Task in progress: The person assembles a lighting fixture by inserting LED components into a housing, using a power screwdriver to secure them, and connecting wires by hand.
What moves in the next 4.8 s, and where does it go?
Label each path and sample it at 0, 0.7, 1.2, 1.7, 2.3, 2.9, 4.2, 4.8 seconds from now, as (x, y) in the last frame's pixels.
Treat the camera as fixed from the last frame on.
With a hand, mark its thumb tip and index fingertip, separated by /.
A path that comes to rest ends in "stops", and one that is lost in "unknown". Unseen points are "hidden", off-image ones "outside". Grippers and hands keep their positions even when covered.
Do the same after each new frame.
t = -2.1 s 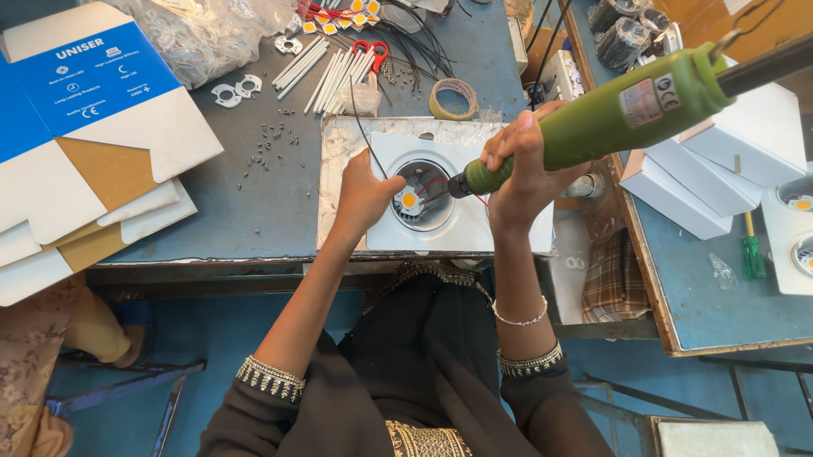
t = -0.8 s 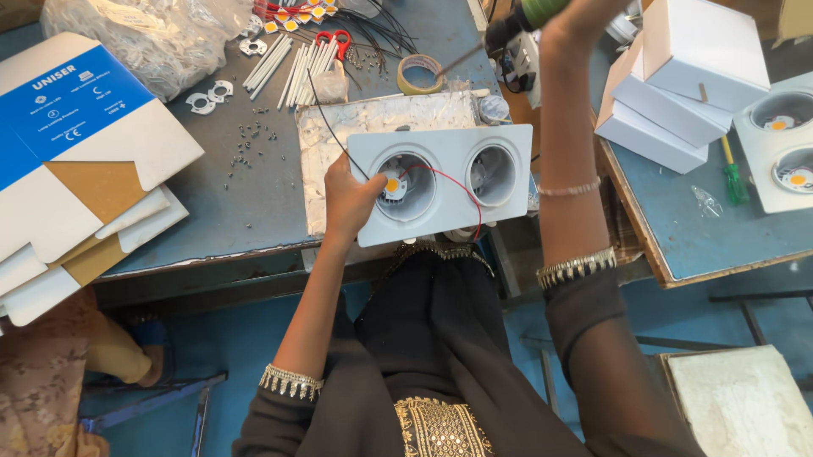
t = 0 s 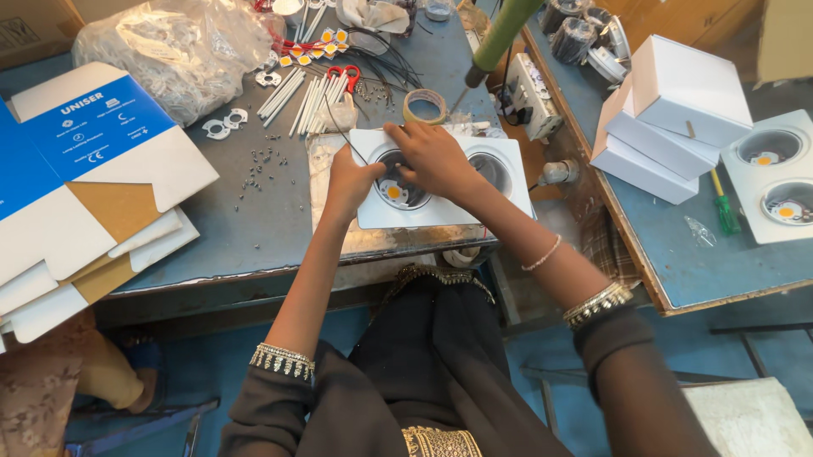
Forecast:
red LED wire: (463, 189) (461, 183) (451, 175) (446, 179) (421, 180) (394, 183) (392, 171) (392, 171)
left hand: (380, 168)/(377, 146) (384, 167)/(380, 151) (378, 174)/(370, 152) (373, 164)/(381, 166) (375, 164)/(378, 159) (367, 158)/(374, 149) (352, 125)/(357, 127) (340, 74)/(334, 80)
right hand: (401, 170)/(390, 125) (395, 168)/(407, 134) (452, 150)/(446, 133) (485, 220)/(475, 216) (429, 199)/(437, 199) (402, 193)/(410, 190) (423, 148)/(428, 127) (414, 168)/(420, 138)

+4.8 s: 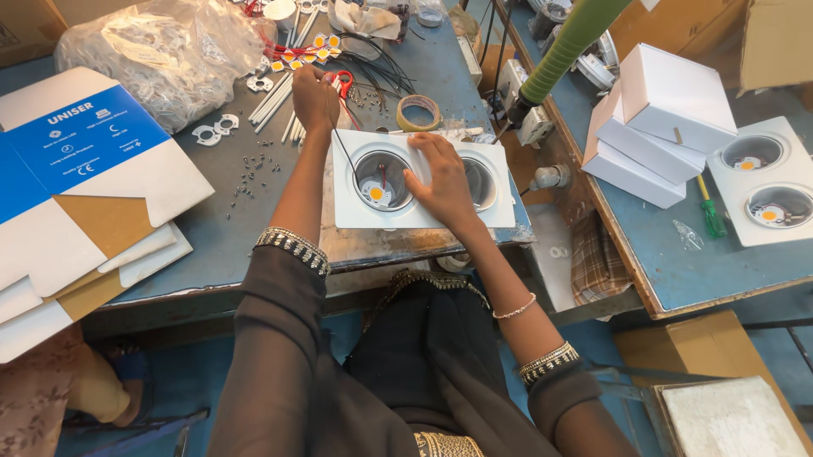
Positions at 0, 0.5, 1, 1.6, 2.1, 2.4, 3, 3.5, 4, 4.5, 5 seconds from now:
left hand: (329, 76)/(323, 82) (341, 133)/(366, 153) (359, 145)/(372, 162) (358, 154)/(363, 144) (359, 153)/(365, 144) (358, 155)/(360, 141) (337, 146)/(368, 151) (373, 149)/(386, 153) (373, 146)/(386, 151) (370, 147)/(386, 154) (347, 171)/(350, 159)
right hand: (407, 174)/(413, 143) (352, 186)/(364, 183) (400, 146)/(406, 143) (384, 162)/(387, 148) (390, 160)/(386, 137) (389, 162)/(383, 141) (386, 160)/(386, 147) (382, 160)/(390, 142) (391, 124)/(393, 141) (393, 157)/(384, 157) (393, 157)/(385, 159)

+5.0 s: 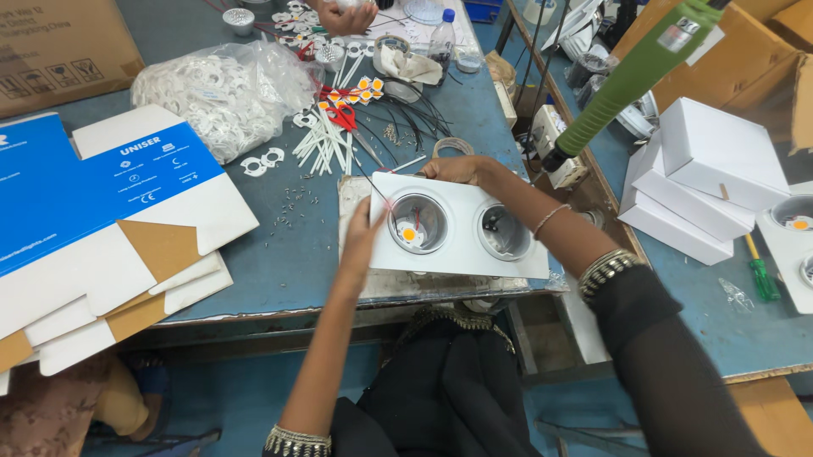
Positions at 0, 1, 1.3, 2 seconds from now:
left hand: (379, 208)/(382, 196) (393, 224)/(380, 203) stops

